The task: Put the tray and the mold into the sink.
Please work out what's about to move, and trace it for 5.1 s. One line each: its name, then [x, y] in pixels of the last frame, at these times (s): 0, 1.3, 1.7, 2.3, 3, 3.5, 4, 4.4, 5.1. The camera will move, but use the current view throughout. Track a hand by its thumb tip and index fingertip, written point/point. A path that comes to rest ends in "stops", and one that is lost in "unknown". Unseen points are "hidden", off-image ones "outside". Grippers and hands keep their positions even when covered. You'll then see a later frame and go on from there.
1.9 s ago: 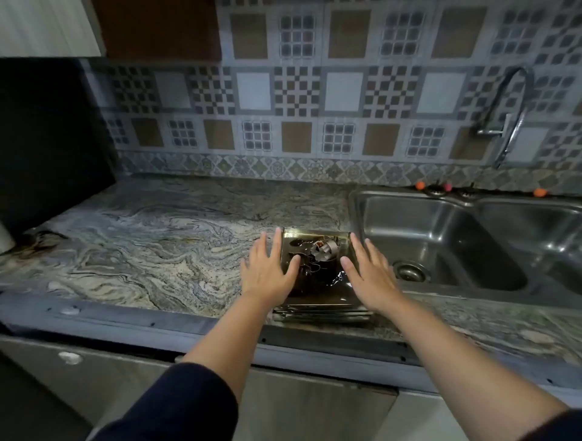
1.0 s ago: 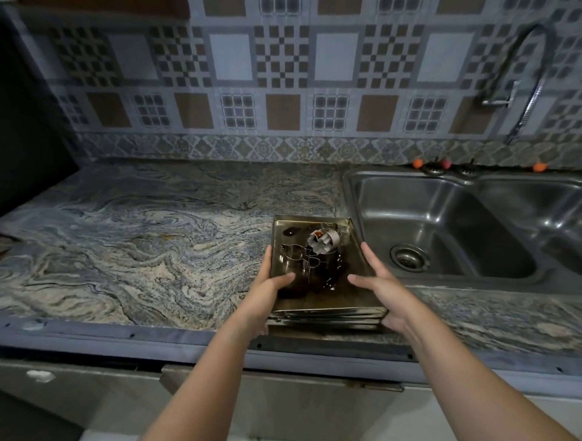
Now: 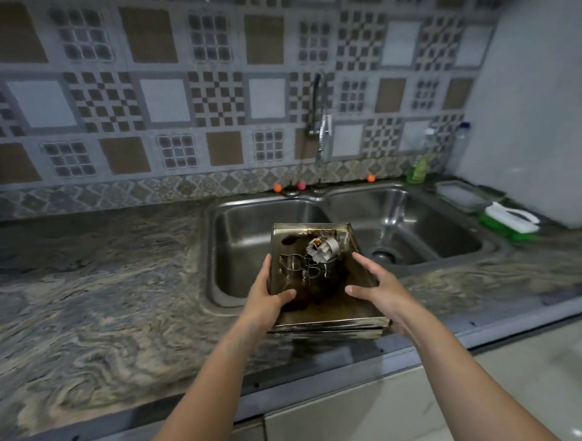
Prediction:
stained metal baking tray: [320, 275] [402, 220] [387, 232] [379, 237] [386, 237] stops
bunch of metal cookie molds: [322, 249] [397, 210] [379, 225] [373, 232] [374, 237] [376, 237] [408, 227] [433, 250] [435, 267]
fish-shaped metal cookie mold: [299, 266] [384, 221] [370, 237] [362, 245] hidden hidden hidden hidden [406, 279]
left hand: [293, 291]/[270, 251] [389, 232]/[364, 213] [378, 246]/[356, 229] [373, 253]/[347, 232] [379, 243]/[367, 238] [379, 242]/[370, 238] [408, 234]/[396, 227] [437, 258]/[421, 251] [407, 255]/[402, 247]
right hand: [345, 288]/[351, 250] [413, 231]/[413, 214] [398, 241]/[393, 227] [389, 249]/[383, 235] [384, 243]/[364, 230] [381, 242]/[368, 232] [410, 235]/[398, 223] [437, 257]/[424, 244] [450, 240]/[436, 228]

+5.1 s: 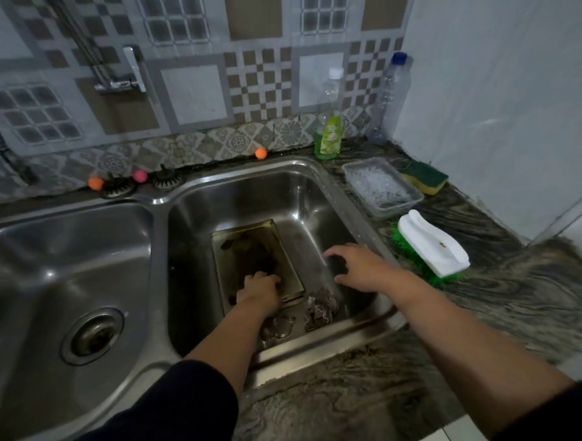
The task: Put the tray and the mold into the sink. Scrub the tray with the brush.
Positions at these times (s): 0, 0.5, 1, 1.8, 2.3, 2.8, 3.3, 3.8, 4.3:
stained metal baking tray: [255, 266] [255, 266] [255, 266] [257, 266] [256, 263] [260, 233] [262, 222] [250, 206] [240, 192]
white scrub brush with green bristles: [429, 246] [413, 240] [382, 211] [367, 182] [277, 230] [244, 194] [239, 168] [244, 155] [270, 150]
left hand: [279, 293]/[281, 275] [283, 302]/[280, 285] [273, 290]/[271, 279] [226, 285]/[224, 281] [222, 259]/[219, 260] [224, 230]/[214, 207] [224, 214]/[211, 191] [210, 207]/[198, 179] [201, 199]/[186, 170]
right hand: [334, 278]/[322, 252] [399, 240]/[401, 214] [378, 214]/[373, 186] [363, 176]/[361, 160] [273, 230]/[268, 213] [238, 196]/[234, 176] [229, 177]/[218, 155] [240, 160]/[232, 138] [262, 155]/[258, 132]

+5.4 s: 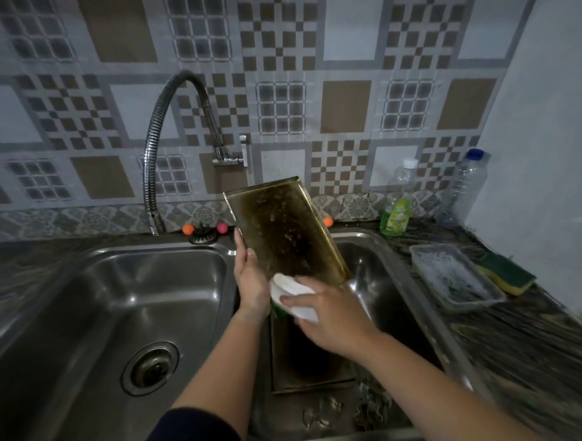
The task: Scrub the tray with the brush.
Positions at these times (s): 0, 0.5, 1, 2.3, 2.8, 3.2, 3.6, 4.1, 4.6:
stained metal baking tray: [286, 240] [320, 244] [339, 259] [322, 270] [326, 263] [325, 271] [299, 265] [295, 211] [228, 266]
white scrub brush with green bristles: [293, 297] [328, 218] [353, 222] [302, 212] [329, 208] [344, 227] [346, 287] [329, 241] [284, 245]
left hand: [253, 250]/[239, 230] [311, 259]/[298, 222] [341, 276]/[327, 238] [287, 249]/[284, 220] [290, 240]/[286, 208] [291, 248]/[285, 216] [267, 244]/[254, 216] [320, 209]/[303, 182] [195, 284]/[194, 260]
right hand: [293, 315]/[276, 294] [302, 204]/[329, 192] [329, 219]/[355, 194] [300, 220]/[299, 190] [325, 217]/[327, 187] [340, 234]/[343, 204] [337, 296]/[340, 265] [298, 277]/[319, 222] [268, 263]/[279, 236]

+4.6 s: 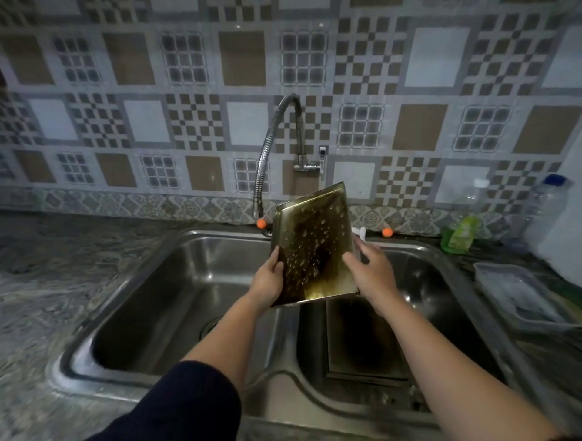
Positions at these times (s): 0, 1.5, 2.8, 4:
stained metal baking tray: [314, 247] [236, 317] stops
stained metal baking tray: [364, 338] [364, 338] [364, 332] [388, 286]
white scrub brush with green bristles: [359, 238] [295, 279] [505, 285] [375, 254]
left hand: [278, 262]/[277, 244] [240, 307]/[235, 297] [330, 347]/[327, 343] [345, 286]/[348, 265]
right hand: [345, 251]/[354, 231] [292, 286]/[297, 265] [500, 290]/[500, 276] [374, 267]/[370, 245]

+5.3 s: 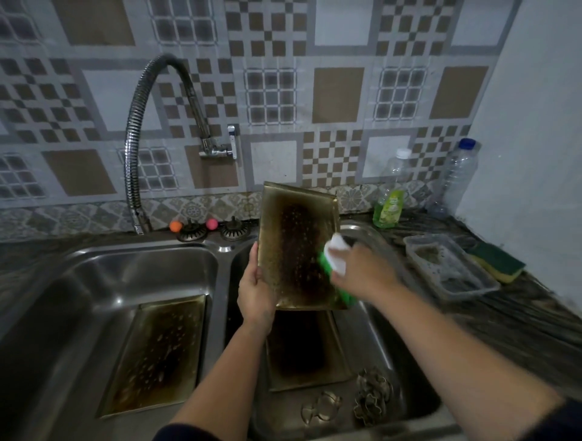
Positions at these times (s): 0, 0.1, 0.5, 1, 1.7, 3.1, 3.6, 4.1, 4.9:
stained metal baking tray: [298, 247] [298, 248] [344, 221] [333, 263] [291, 245] [329, 248] [291, 206] [251, 230] [140, 325]
white scrub brush with green bristles: [336, 262] [333, 294] [350, 245] [349, 241] [348, 235] [336, 192] [307, 212] [293, 227] [213, 288]
left hand: [263, 260]/[257, 240] [267, 261]/[256, 238] [309, 274]/[324, 238] [297, 259]/[292, 238] [260, 242]/[251, 215] [289, 241]/[278, 210] [280, 231]/[258, 186] [252, 236]/[259, 208] [131, 327]/[108, 305]
right hand: [331, 269]/[327, 245] [328, 302]/[324, 279] [321, 201]/[333, 220] [339, 261]/[343, 255] [337, 243]/[343, 215] [333, 199]/[331, 170] [298, 201]/[308, 178] [271, 199]/[292, 182] [196, 289]/[209, 267]

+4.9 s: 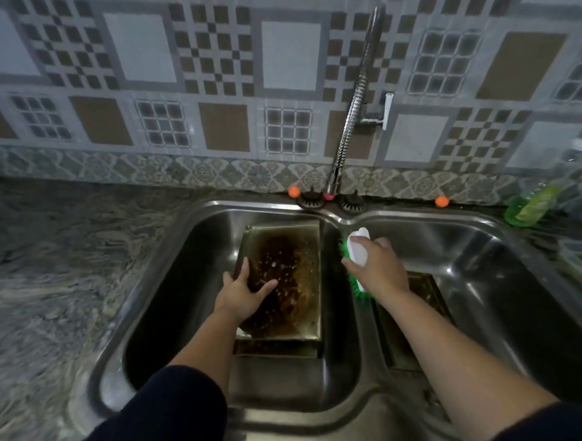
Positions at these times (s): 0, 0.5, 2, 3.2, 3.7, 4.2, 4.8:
stained metal baking tray: [280, 280] [280, 302] [282, 306] stops
stained metal baking tray: [416, 314] [416, 314] [417, 319] [439, 281] [444, 246] [450, 242] [473, 227]
white scrub brush with green bristles: [357, 258] [350, 262] outside [450, 289] [454, 276] [483, 267] [509, 226]
left hand: [276, 281]/[246, 256] [279, 311]/[248, 281] [389, 328]/[382, 326] [408, 278]/[402, 253] [411, 244]/[407, 218] [420, 241]/[415, 211] [431, 237]/[445, 198]
right hand: [343, 257]/[352, 237] [342, 262]/[346, 240] outside [445, 297]/[436, 271] [451, 293]/[441, 265] [476, 274]/[467, 246] [502, 227]/[496, 207]

